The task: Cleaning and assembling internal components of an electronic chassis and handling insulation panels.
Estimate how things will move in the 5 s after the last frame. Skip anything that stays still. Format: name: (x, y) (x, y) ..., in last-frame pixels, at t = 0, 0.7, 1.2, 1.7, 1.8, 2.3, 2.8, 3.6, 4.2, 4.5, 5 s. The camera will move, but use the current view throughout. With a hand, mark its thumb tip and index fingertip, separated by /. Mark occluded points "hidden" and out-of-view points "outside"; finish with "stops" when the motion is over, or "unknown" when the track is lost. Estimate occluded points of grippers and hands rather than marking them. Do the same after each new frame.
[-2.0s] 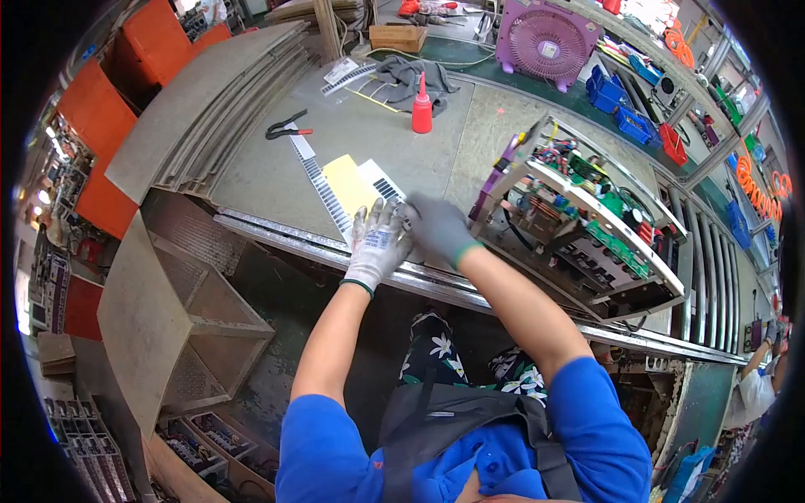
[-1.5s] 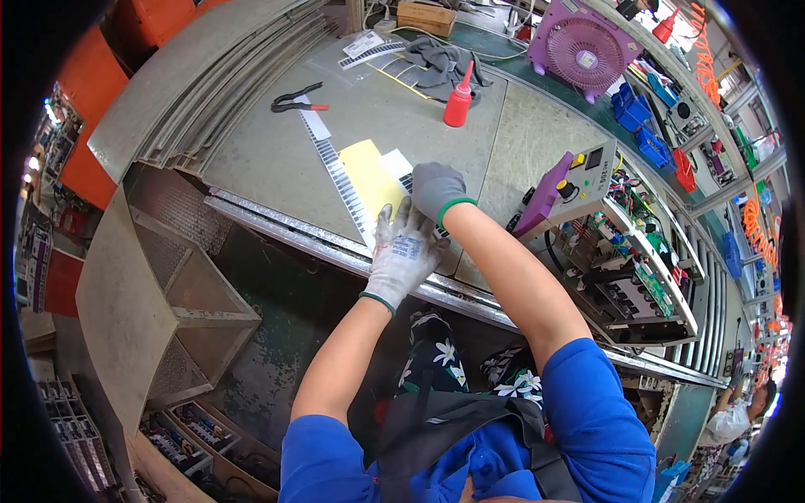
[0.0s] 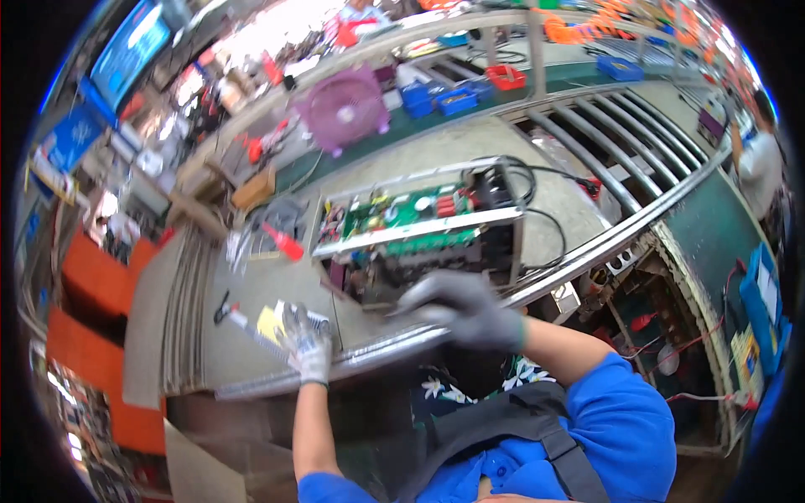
open metal electronic chassis with power cord: (418, 233) (418, 233) (403, 239) (400, 235) (397, 235) (405, 235) (412, 226) stops
sheet of silver labels on yellow backing: (258, 255) (258, 255) (258, 255) (258, 255) (258, 255) (258, 255) (258, 255) (258, 251) (266, 266) (263, 273) (287, 317)
small black sticker: (315, 294) (387, 255) (458, 218) (450, 215) (450, 215) hidden hidden hidden hidden hidden hidden
metal tweezers: (327, 297) (398, 259) (465, 223) (461, 220) (462, 221) (535, 210) (414, 250) (290, 292) (290, 292) (312, 298) (358, 311)
left hand: (325, 326)/(298, 305) (346, 187)/(325, 173) (457, 247)/(442, 239) (448, 233)/(437, 239) (442, 229)/(437, 238) (453, 197)/(435, 196) (352, 363)/(339, 352) (288, 259)/(271, 247) (290, 282)/(275, 270) (275, 281)/(267, 274) (332, 359)/(309, 339)
right hand: (418, 311)/(411, 300) (505, 243)/(497, 238) (478, 231)/(473, 221) (472, 228)/(469, 219) (473, 229)/(470, 220) (540, 221)/(532, 218) (400, 351)/(404, 352) (292, 294)/(296, 292) (293, 294)/(298, 292) (296, 287)/(300, 288) (358, 319)/(364, 320)

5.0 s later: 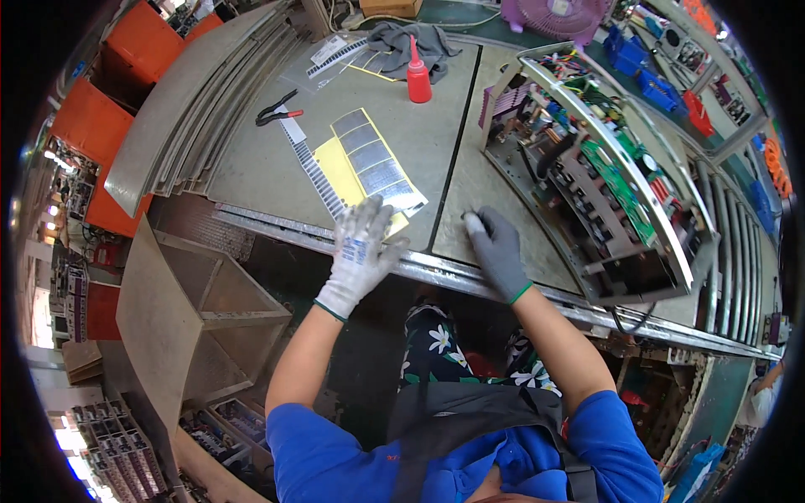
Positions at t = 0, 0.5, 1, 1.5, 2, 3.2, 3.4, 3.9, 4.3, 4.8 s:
sheet of silver labels on yellow backing: (377, 163) (382, 181) (387, 184) (390, 187) (401, 186) (410, 191) (407, 192) (408, 190) (397, 177) (365, 159)
silver rectangular specification label: hidden hidden hidden hidden (376, 146) (376, 146) (376, 146) (376, 140) (362, 131) (361, 183)
metal tweezers: (472, 210) (450, 174) (387, 144) (384, 141) (386, 139) hidden hidden (384, 140) (374, 170) (385, 175)
left hand: (400, 245)/(386, 205) (418, 234)/(410, 217) unknown
right hand: (468, 222)/(470, 224) (447, 183)/(453, 180) (391, 147)/(395, 146) (388, 145)/(394, 143) (389, 148)/(394, 140) (389, 153)/(396, 147) (385, 147)/(390, 144) (386, 145)/(391, 141) (372, 181)/(375, 167) (394, 168)/(366, 185)

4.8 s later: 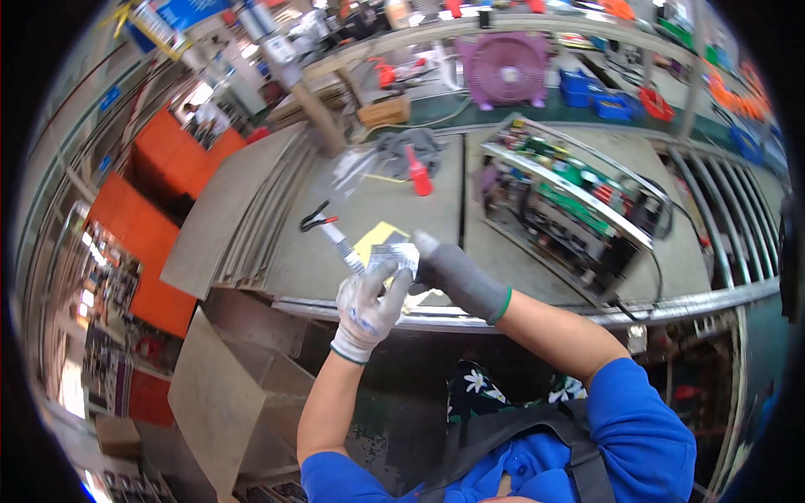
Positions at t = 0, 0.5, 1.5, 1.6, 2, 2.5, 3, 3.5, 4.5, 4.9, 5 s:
open metal electronic chassis with power cord: (572, 207) (572, 207) (572, 207) (572, 207) (572, 207) (551, 184) (552, 170) (552, 173) (555, 196) (567, 203) (575, 208)
silver rectangular specification label: (395, 259) (643, 288) (625, 300) (621, 301) (632, 291) (624, 243) (587, 238) (579, 235) (586, 251) (631, 264) hidden
small black sticker: hidden hidden hidden hidden hidden (583, 117) (582, 96) (586, 102) (579, 130) (630, 156) hidden
left hand: (391, 277)/(397, 266) (611, 272)/(605, 253) (646, 314)/(646, 310) (643, 316)/(643, 312) (616, 267)/(593, 260) (570, 193)/(564, 178) (563, 164)/(562, 151) (570, 171)/(564, 159) (557, 202)/(560, 205) (618, 236)/(605, 237) (652, 263)/(636, 267)
right hand: (413, 240)/(399, 258) (672, 296)/(667, 277) (670, 309)/(647, 284) (656, 313)/(644, 293) (662, 299)/(658, 290) (672, 252)/(662, 247) (635, 240)/(626, 235) (627, 239)/(620, 233) (659, 228)/(650, 199) (666, 285)/(666, 254) (677, 279)/(668, 246)

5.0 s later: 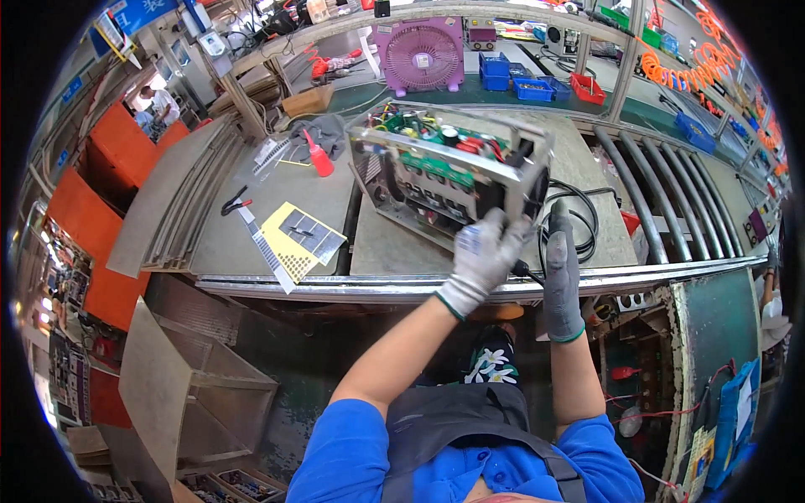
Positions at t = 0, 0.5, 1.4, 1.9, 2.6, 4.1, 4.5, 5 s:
open metal electronic chassis with power cord: (450, 179) (460, 171) (449, 210) (447, 196) stops
red glue squeeze bottle: (320, 160) (320, 160) (320, 160) (309, 150) (655, 152) (412, 150) (409, 155) (406, 149)
left hand: (523, 223)/(507, 229) (374, 125)/(375, 108) (374, 280)/(364, 264) (319, 156)/(309, 159) (389, 187)/(354, 173) (394, 197)/(367, 186) (394, 195)/(367, 186) (392, 188)/(364, 176)
right hand: (548, 236)/(548, 207) (555, 176)/(557, 160) (573, 256)/(567, 241) (568, 170)/(580, 168) (647, 130)/(656, 135) (405, 162)/(413, 139) (403, 167)/(409, 144) (400, 160)/(409, 147)

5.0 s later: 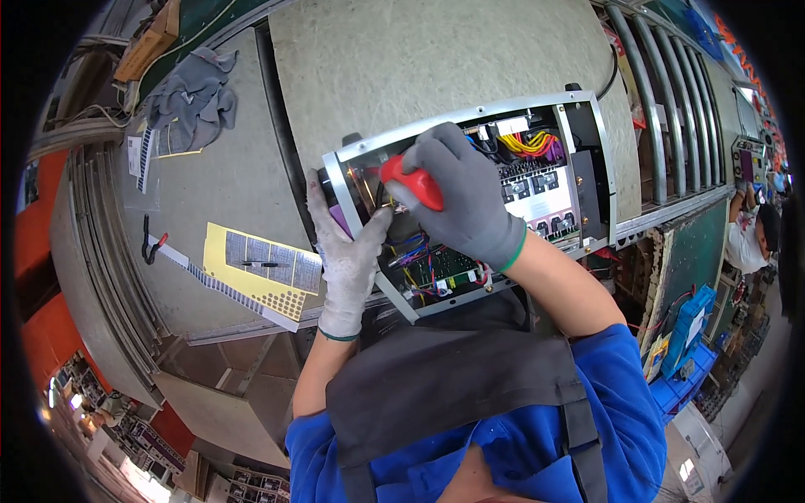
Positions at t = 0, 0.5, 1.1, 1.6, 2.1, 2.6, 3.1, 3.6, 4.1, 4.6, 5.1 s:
red glue squeeze bottle: (411, 181) (398, 190) (484, 172) (466, 164) (393, 166) (386, 165) (618, 148) (589, 131) (585, 160) (622, 160) (633, 158)
left hand: (383, 210)/(315, 175) (390, 214)/(320, 174) (390, 242)/(320, 180) (389, 244)/(323, 178) (407, 246)/(331, 188) (409, 242)/(334, 184) (460, 176)/(441, 89) (471, 153)/(468, 98) (457, 147)/(464, 105) (461, 170)/(459, 93) (497, 154)/(486, 95)
right hand: (397, 188)/(412, 165) (392, 196)/(406, 175) (491, 182)/(522, 169) (470, 175)/(497, 160) (405, 178)/(420, 164) (401, 180)/(411, 165) (635, 138)/(642, 144) (560, 142)/(593, 144) (544, 169)/(574, 173) (511, 143)/(535, 128) (614, 143)/(627, 155)

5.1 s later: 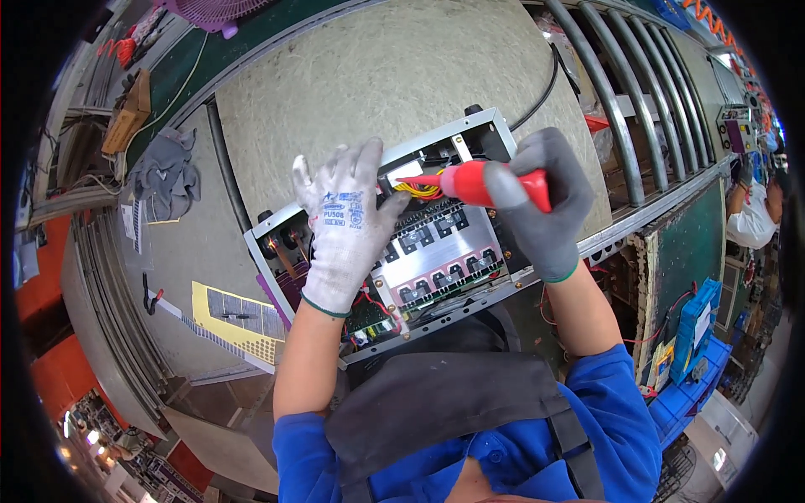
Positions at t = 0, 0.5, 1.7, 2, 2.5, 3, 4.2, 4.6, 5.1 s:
open metal electronic chassis with power cord: (396, 233) (396, 233) (396, 233) (396, 233) (387, 243) (385, 251) (387, 249) (395, 242) (387, 244)
red glue squeeze bottle: (491, 185) (479, 193) (570, 173) (602, 253) (513, 291) (490, 284) (452, 272) (472, 267) (478, 254)
left hand: (402, 200)/(376, 145) (399, 196)/(377, 144) (412, 203)/(412, 139) (429, 184)/(459, 136) (437, 174)/(439, 125) (423, 178)/(434, 150) (432, 170)/(442, 148) (433, 172)/(441, 142) (431, 174)/(439, 137)
right hand: (495, 166)/(519, 175) (470, 184)/(501, 191) (611, 169)/(590, 169) (625, 277)/(593, 235) (517, 298)/(544, 294) (494, 288)/(519, 288) (443, 264)/(459, 278) (464, 257)/(480, 272) (473, 246)/(492, 258)

